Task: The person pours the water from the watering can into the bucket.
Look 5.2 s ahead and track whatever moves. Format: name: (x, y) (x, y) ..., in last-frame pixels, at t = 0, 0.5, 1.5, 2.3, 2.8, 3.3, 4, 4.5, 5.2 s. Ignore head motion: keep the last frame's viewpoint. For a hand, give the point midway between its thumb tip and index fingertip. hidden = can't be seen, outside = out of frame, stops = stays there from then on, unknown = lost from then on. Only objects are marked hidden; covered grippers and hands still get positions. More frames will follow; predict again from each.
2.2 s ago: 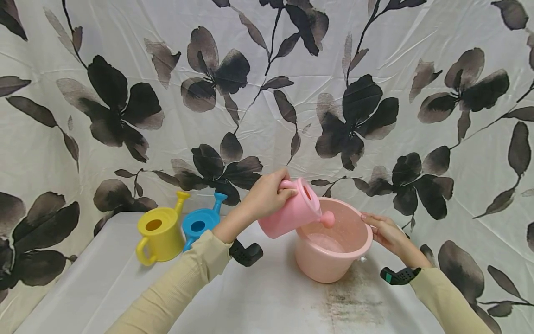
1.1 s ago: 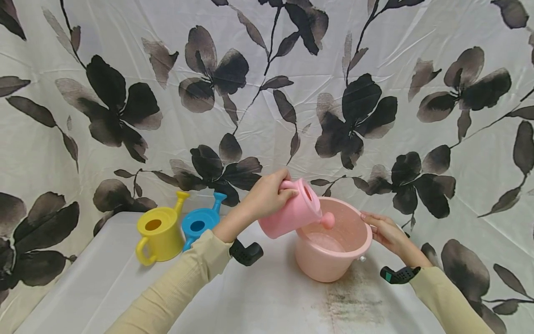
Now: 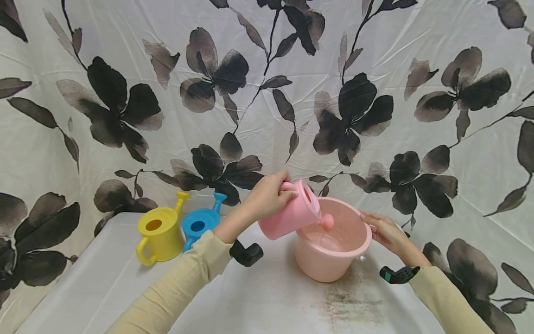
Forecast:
left hand: (284, 191) (286, 194) (289, 189) (291, 190) (290, 190) (291, 189) stops

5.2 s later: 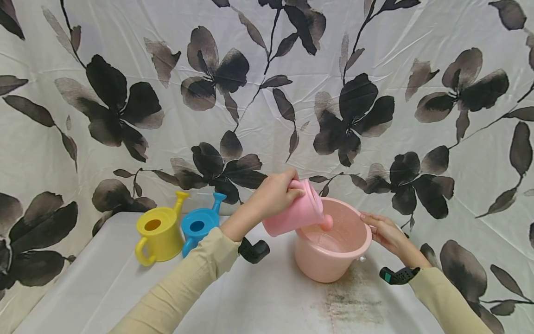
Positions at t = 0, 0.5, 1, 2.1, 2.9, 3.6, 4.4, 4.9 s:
pink watering can: (295, 211) (296, 211) (298, 210) (301, 212) (304, 212) (299, 212) (288, 220) (277, 223)
left hand: (292, 190) (293, 190) (295, 189) (301, 192) (302, 195) (286, 198) (270, 207) (258, 211)

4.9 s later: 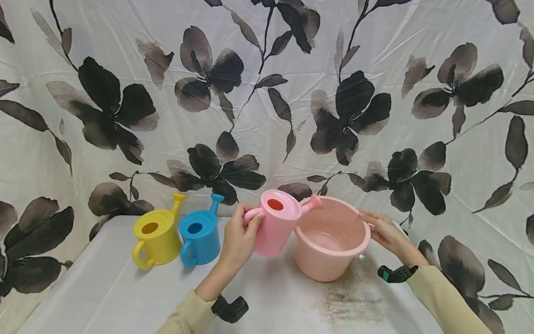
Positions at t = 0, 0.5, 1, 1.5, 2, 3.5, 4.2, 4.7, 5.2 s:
pink watering can: (275, 224) (263, 229) (256, 235) (252, 241) (250, 234) (252, 227) (250, 230) (248, 234) (248, 234)
left hand: (255, 212) (242, 218) (234, 226) (229, 237) (230, 231) (236, 230) (234, 234) (224, 233) (185, 234)

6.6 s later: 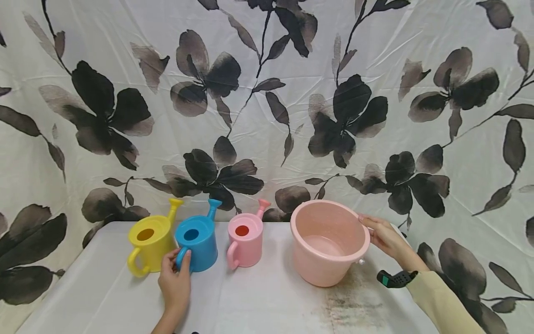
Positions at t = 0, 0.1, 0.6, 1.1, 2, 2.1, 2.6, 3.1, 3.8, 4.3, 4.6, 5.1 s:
blue watering can: (197, 243) (196, 245) (193, 250) (193, 250) (192, 245) (189, 243) (189, 236) (203, 233) (235, 228) (251, 226) (258, 226) (268, 227)
left hand: (177, 248) (176, 248) (169, 252) (169, 253) (164, 246) (161, 245) (159, 237) (172, 232) (206, 224) (223, 219) (231, 216) (243, 214)

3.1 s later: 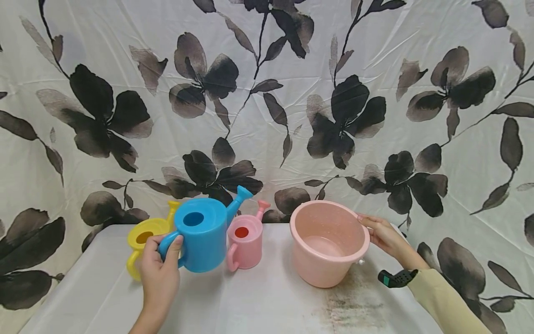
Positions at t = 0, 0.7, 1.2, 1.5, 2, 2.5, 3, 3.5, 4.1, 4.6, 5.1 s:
blue watering can: (202, 235) (233, 229) (250, 227) (257, 226) (267, 228) (272, 227) (276, 226) (279, 225) (280, 221) stops
left hand: (170, 233) (204, 225) (222, 220) (229, 217) (242, 214) (248, 214) (253, 210) (259, 207) (264, 201) stops

